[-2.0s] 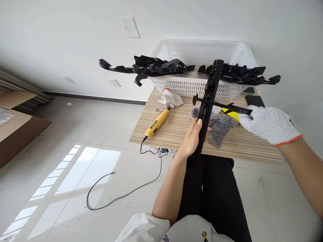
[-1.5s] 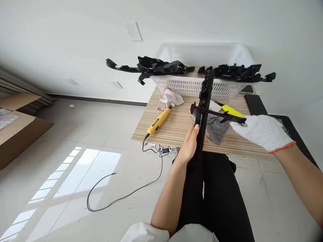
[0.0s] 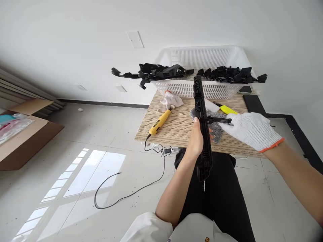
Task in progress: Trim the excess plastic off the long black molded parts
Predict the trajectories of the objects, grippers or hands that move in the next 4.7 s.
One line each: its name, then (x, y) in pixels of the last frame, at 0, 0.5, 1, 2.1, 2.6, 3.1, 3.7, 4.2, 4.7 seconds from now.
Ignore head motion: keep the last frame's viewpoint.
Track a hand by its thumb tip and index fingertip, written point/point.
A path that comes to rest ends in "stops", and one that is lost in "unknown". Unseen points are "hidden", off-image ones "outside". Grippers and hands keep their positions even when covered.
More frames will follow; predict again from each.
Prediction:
long black molded plastic part: (202, 124) (200, 120) (200, 117) (201, 117) (207, 110) (218, 113) (202, 122) (202, 124) (205, 131)
black caliper: (215, 120) hidden hidden (215, 115) (221, 111) (237, 100) (218, 110) (221, 107) (220, 116)
left hand: (194, 116)/(210, 128) (205, 125)/(204, 130) (201, 121)/(203, 126) (199, 110)/(207, 121) (207, 103)/(213, 117) (223, 123)/(220, 122) (207, 133)/(204, 130) (206, 135)/(204, 132) (212, 143)/(208, 140)

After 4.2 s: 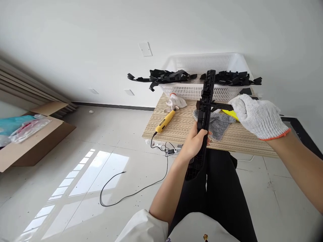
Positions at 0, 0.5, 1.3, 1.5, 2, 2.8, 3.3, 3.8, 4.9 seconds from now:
long black molded plastic part: (203, 121) (206, 128) (198, 113) (203, 118) (195, 122) (194, 125) (196, 114) (196, 116) (198, 118)
black caliper: (220, 106) (220, 115) (211, 110) (215, 115) (207, 115) (206, 118) (208, 110) (207, 113) (214, 102)
left hand: (206, 131)/(205, 128) (212, 138)/(209, 136) (207, 123)/(201, 124) (207, 130)/(203, 129) (201, 129)/(193, 124) (199, 133)/(196, 130) (201, 124)/(197, 121) (201, 127)/(197, 124) (201, 127)/(199, 127)
right hand: (239, 102)/(234, 106) (236, 113)/(235, 114) (233, 105)/(230, 108) (238, 108)/(229, 109) (221, 112)/(216, 111) (216, 113)/(217, 122) (216, 101)/(221, 113) (214, 104)/(221, 117) (225, 94)/(230, 107)

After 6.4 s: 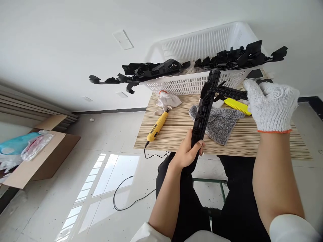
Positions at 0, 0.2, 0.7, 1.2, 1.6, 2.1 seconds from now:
right hand: (248, 81)/(255, 101) (249, 82)/(256, 102) (247, 88)/(257, 102) (243, 87)/(257, 102) (244, 84)/(256, 105) (249, 90)/(245, 94)

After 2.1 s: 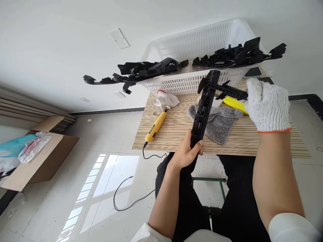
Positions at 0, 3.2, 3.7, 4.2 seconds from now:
long black molded plastic part: (200, 119) (205, 112) (205, 111) (199, 118)
black caliper: (227, 90) (200, 99) (207, 90) hidden
left hand: (202, 140)/(199, 139) (187, 130)/(191, 122) (209, 145)/(206, 133) (204, 142)/(200, 133)
right hand: (248, 89)/(243, 93) (197, 117)/(198, 113) (213, 102)/(216, 111) unknown

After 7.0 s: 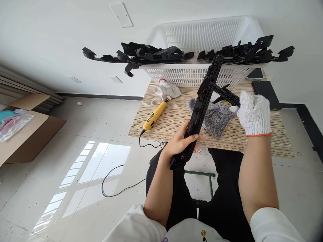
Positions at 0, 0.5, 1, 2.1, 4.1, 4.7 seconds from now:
long black molded plastic part: (198, 114) (197, 114) (185, 103) (186, 69) (188, 109) (184, 112)
black caliper: (224, 93) (219, 98) (209, 99) (203, 79) hidden (206, 93)
left hand: (200, 134)/(197, 128) (199, 134)/(198, 124) (191, 133)/(194, 119) (202, 95)/(193, 98) (183, 128)/(189, 117) (183, 128)/(187, 117)
right hand: (240, 92)/(236, 109) (233, 92)/(240, 109) (220, 100)/(226, 114) (199, 84)/(204, 86) unknown

